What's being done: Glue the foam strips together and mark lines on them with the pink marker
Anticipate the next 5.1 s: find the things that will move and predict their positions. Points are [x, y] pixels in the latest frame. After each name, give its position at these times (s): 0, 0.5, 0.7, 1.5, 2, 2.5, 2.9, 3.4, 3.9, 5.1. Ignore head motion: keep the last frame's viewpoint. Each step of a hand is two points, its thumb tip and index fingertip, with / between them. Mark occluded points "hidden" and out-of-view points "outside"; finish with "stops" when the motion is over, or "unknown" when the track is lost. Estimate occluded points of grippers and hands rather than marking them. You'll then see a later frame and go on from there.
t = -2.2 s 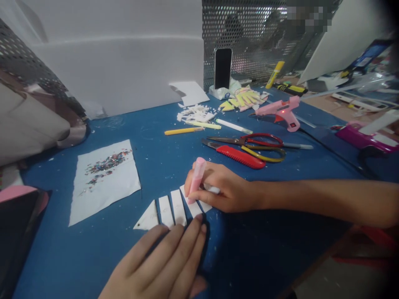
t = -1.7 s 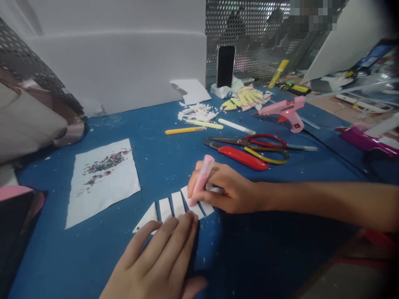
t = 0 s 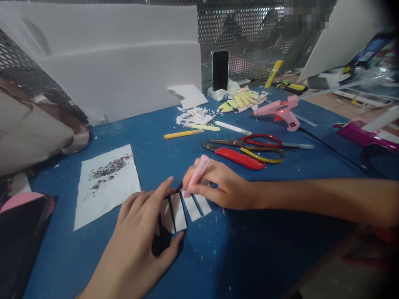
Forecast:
pink marker: [196, 175] [197, 174] [200, 167] [191, 197] [192, 205] [196, 200] [196, 198] [196, 189] [199, 176] [202, 164]
left hand: [174, 223]/[172, 182] [178, 221]/[175, 182] [177, 222]/[175, 184] [173, 233]/[173, 216] [181, 239]/[181, 233] [182, 237]/[183, 229] [181, 235]/[179, 228] [181, 234]/[176, 216] [178, 227]/[171, 209] [200, 179]/[210, 182]
right hand: [187, 192]/[188, 196] [188, 190]/[190, 198] [189, 183]/[189, 194] [187, 186]/[199, 213] [188, 191]/[203, 211] [189, 195]/[205, 203] [188, 194]/[208, 201] [186, 190]/[207, 197] [191, 176]/[207, 184] [194, 162]/[209, 172]

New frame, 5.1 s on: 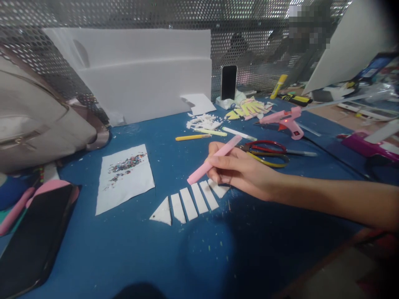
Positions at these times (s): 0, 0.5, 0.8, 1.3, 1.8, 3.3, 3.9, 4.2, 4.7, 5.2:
pink marker: [214, 159] [212, 163] [209, 163] [160, 181] [160, 187] [156, 193] [159, 184] [162, 177] [158, 190] [158, 191]
right hand: [208, 157]/[220, 167] [206, 161]/[216, 171] [203, 155]/[202, 173] [146, 192]/[165, 200] [147, 197]/[160, 202] [143, 207]/[159, 207] [148, 190]/[161, 199] [148, 178]/[160, 187] [145, 201]/[159, 205] [145, 206]/[159, 207]

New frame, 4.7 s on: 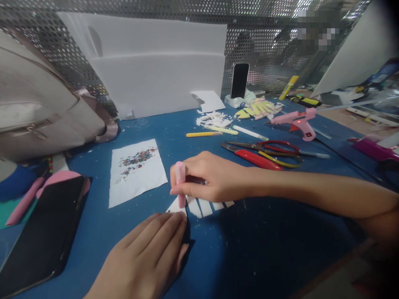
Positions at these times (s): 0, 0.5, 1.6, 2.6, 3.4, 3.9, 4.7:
pink marker: [181, 184] [181, 185] [182, 187] [196, 165] [193, 179] stops
left hand: [185, 241]/[190, 223] [184, 243]/[189, 224] [183, 242]/[191, 225] [189, 244]/[197, 214] stops
right hand: [170, 194]/[181, 200] [170, 199]/[182, 201] [171, 197]/[184, 202] [184, 175]/[196, 185] [184, 188]/[195, 190] [184, 190]/[194, 193] [184, 194]/[194, 195]

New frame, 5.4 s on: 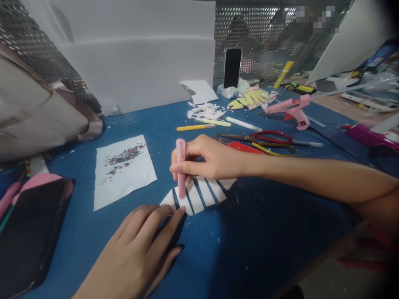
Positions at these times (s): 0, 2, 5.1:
pink marker: [181, 169] [269, 169] [197, 151]
left hand: [177, 241]/[186, 212] [123, 236]/[124, 197] unknown
right hand: [169, 172]/[181, 183] [258, 178]/[258, 195] [193, 155]/[192, 161]

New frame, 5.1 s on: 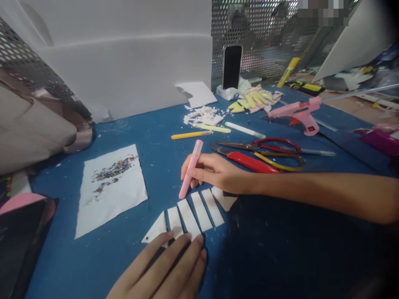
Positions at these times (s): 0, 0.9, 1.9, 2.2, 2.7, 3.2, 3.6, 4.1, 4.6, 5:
pink marker: [191, 169] [201, 176] [187, 199] [187, 197] [192, 204] [193, 196] [194, 192] [195, 199] [193, 208] [193, 181]
right hand: [186, 175]/[185, 181] [195, 191]/[196, 208] [180, 218]/[188, 221] [183, 215]/[190, 222] [186, 224]/[191, 225] [186, 218]/[192, 218] [189, 207]/[191, 220] [188, 219]/[190, 220] [185, 230]/[190, 224] [184, 200]/[192, 214]

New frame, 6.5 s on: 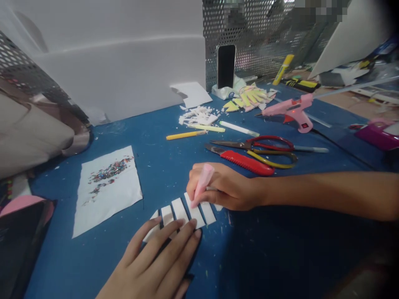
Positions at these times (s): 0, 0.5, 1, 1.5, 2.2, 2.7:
pink marker: [202, 184] [198, 185] [201, 168] [201, 168] stops
left hand: [194, 269]/[201, 237] [187, 264]/[194, 233] [181, 259]/[188, 220] [182, 255]/[190, 221] [174, 252]/[187, 223] [176, 257]/[189, 230]
right hand: [193, 202]/[195, 209] [191, 199]/[196, 210] [192, 177]/[197, 192] [193, 177]/[194, 187] [192, 174]/[195, 187] [193, 173]/[193, 182]

